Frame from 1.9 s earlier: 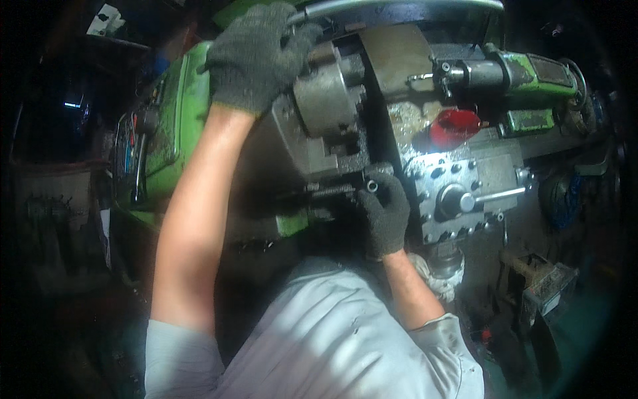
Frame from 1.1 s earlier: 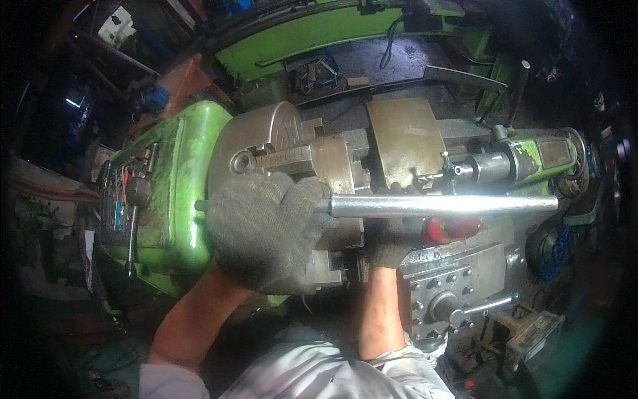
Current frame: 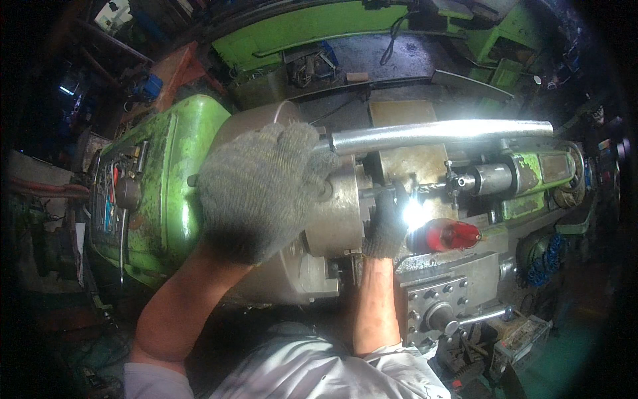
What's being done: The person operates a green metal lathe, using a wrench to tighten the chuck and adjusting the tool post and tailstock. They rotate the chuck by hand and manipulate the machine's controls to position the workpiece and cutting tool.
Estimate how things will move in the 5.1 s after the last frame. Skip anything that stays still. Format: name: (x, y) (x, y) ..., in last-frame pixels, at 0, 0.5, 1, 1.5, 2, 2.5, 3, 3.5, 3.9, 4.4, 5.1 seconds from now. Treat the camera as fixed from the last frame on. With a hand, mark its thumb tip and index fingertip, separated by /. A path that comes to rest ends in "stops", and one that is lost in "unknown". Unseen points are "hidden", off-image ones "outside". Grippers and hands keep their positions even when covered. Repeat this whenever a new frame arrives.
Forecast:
long chrome-handled chuck wrench: (379, 138) (380, 131) (379, 131) (405, 178) (406, 172) (337, 193) (275, 103) (388, 156) (385, 161) (411, 172) (415, 216)
left hand: (320, 195)/(310, 153) (302, 172)/(314, 149) (301, 171)/(312, 144) (320, 133)/(303, 139) (318, 106)/(298, 132) (301, 90)/(301, 53) (390, 217)/(419, 141) (319, 158)/(306, 141) (322, 143)/(316, 135) (347, 143)/(352, 130) (357, 158)/(369, 136)
right hand: (386, 194)/(402, 177) (378, 199)/(380, 185) (383, 195)/(382, 183) (384, 194)/(382, 179) (380, 185)/(381, 175) (378, 195)/(379, 184) (386, 207)/(386, 193) (414, 222)/(422, 206) (530, 207)/(536, 191) (476, 321)/(497, 334) (426, 365)/(450, 377)

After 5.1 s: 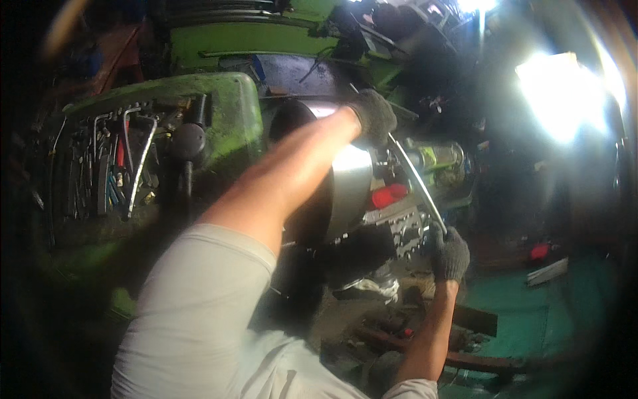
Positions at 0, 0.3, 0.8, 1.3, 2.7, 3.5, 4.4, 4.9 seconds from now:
long chrome-handled chuck wrench: (405, 162) (399, 158) (392, 131) (382, 118) (365, 103) (377, 112) (387, 168) (392, 154)
left hand: (370, 139)/(371, 129) (367, 134)/(371, 128) (365, 130)/(355, 122) (368, 139)/(354, 121) (327, 115)/(306, 106) (368, 132)/(352, 120) (374, 133)/(357, 124) (357, 118)/(346, 114)
right hand: (433, 227)/(441, 242) (428, 222)/(438, 226) (435, 161)/(436, 151) (384, 125)/(390, 99) (407, 113)/(411, 107) (416, 107)/(413, 105) (418, 240)/(421, 224) (433, 207)/(434, 201)

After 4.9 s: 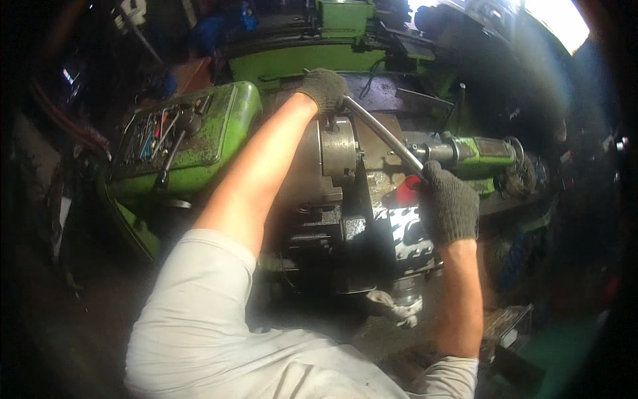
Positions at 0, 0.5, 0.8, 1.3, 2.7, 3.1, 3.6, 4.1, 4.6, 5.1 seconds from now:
long chrome-handled chuck wrench: (375, 127) (383, 118) (382, 116) (384, 99) (331, 131) (336, 134) (337, 113) (334, 110) (326, 108) (326, 105)
small metal sleeve workpiece: (362, 154) (362, 154) (362, 154) (362, 154) (367, 169) (367, 167) (366, 163) (362, 165) (360, 162) (358, 160)
left hand: (346, 101)/(338, 100) (363, 120)/(361, 100) (359, 112)/(357, 93) (372, 112)/(351, 98) (355, 147)/(348, 129) (346, 143)/(337, 125) (342, 119)/(331, 114) (344, 119)/(336, 108) (343, 121)/(341, 111) (352, 116)/(339, 101)
right hand: (427, 185)/(431, 178) (439, 176)/(446, 177) (438, 172)/(448, 172) (446, 112)/(456, 96) (375, 168)/(375, 165) (377, 166)/(377, 164) (368, 159)/(375, 158) (371, 158)/(372, 158) (372, 158)/(370, 155) (368, 157)/(367, 154)

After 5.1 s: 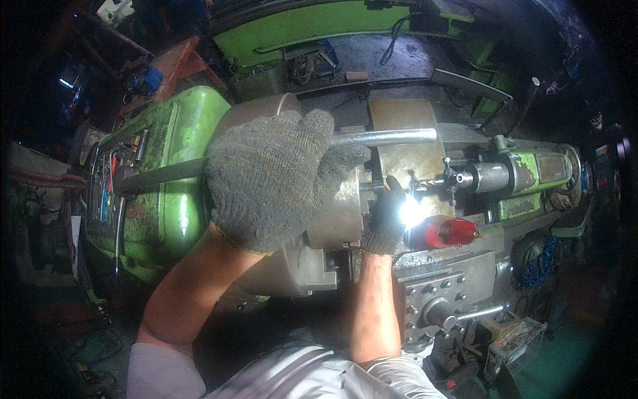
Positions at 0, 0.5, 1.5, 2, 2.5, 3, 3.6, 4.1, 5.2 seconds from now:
long chrome-handled chuck wrench: (294, 148) (293, 146) (379, 147) (405, 158) (418, 171) (432, 180) (402, 187) (407, 160) (357, 88)
left hand: (349, 165)/(322, 135) (347, 159)/(318, 133) (315, 175)/(309, 133) (312, 146)/(318, 124) (329, 126)/(337, 110) (370, 114)/(376, 105) (341, 138)/(374, 119) (352, 153)/(352, 135) (292, 137)/(278, 128)
right hand: (387, 186)/(386, 175) (381, 186)/(381, 177) (491, 143)/(503, 121) (515, 206)/(518, 201) (491, 285)/(512, 290) (469, 323)/(488, 339) (424, 331)/(454, 337) (508, 247)/(520, 226) (463, 71)/(470, 54)

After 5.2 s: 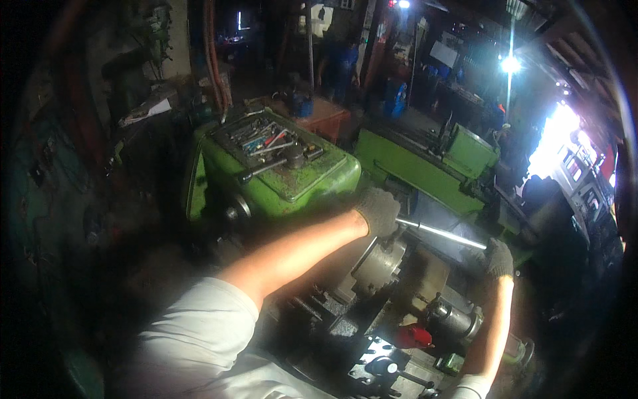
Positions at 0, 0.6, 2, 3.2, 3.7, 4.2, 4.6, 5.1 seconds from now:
long chrome-handled chuck wrench: (429, 228) (433, 231) (434, 223) (334, 174) (189, 254) hidden hidden hidden
left hand: (395, 224)/(390, 216) (396, 223)/(390, 218) (398, 215)/(392, 202) (307, 226)/(312, 218) (205, 273)/(207, 269) (244, 284)/(239, 281) (235, 196)/(231, 186) (276, 163)/(267, 156)
right hand: (481, 255)/(492, 248) (482, 259)/(495, 245) (484, 258)/(495, 258) (445, 354)/(451, 362) (453, 355)/(461, 364) (447, 352)/(452, 364) (445, 354)/(446, 363) (431, 348)/(428, 355)

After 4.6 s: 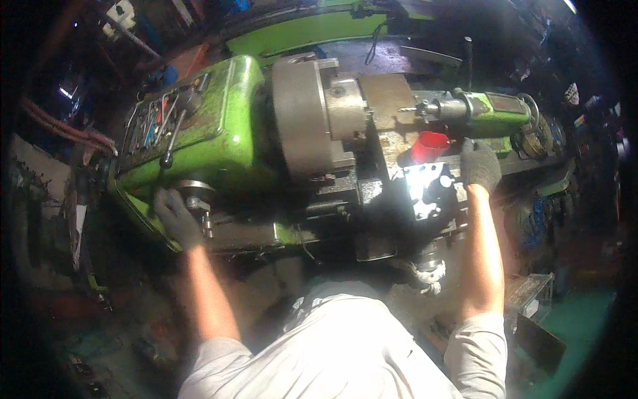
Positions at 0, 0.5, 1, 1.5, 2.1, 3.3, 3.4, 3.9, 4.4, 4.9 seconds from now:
left hand: (177, 192)/(167, 190) (177, 130)/(166, 136) (307, 247)/(296, 248) (302, 235)/(309, 242) (260, 138)/(255, 127) (235, 123)/(235, 104) (236, 123)/(235, 104) (247, 119)/(241, 104) stops
right hand: (470, 140)/(476, 148) (454, 142)/(456, 152) (461, 145)/(465, 153) (470, 147)/(476, 155) (450, 145)/(453, 137) (457, 140)/(455, 135) (457, 139)/(456, 134) (460, 135)/(460, 131) (459, 139)/(457, 137) (460, 143)/(457, 139)

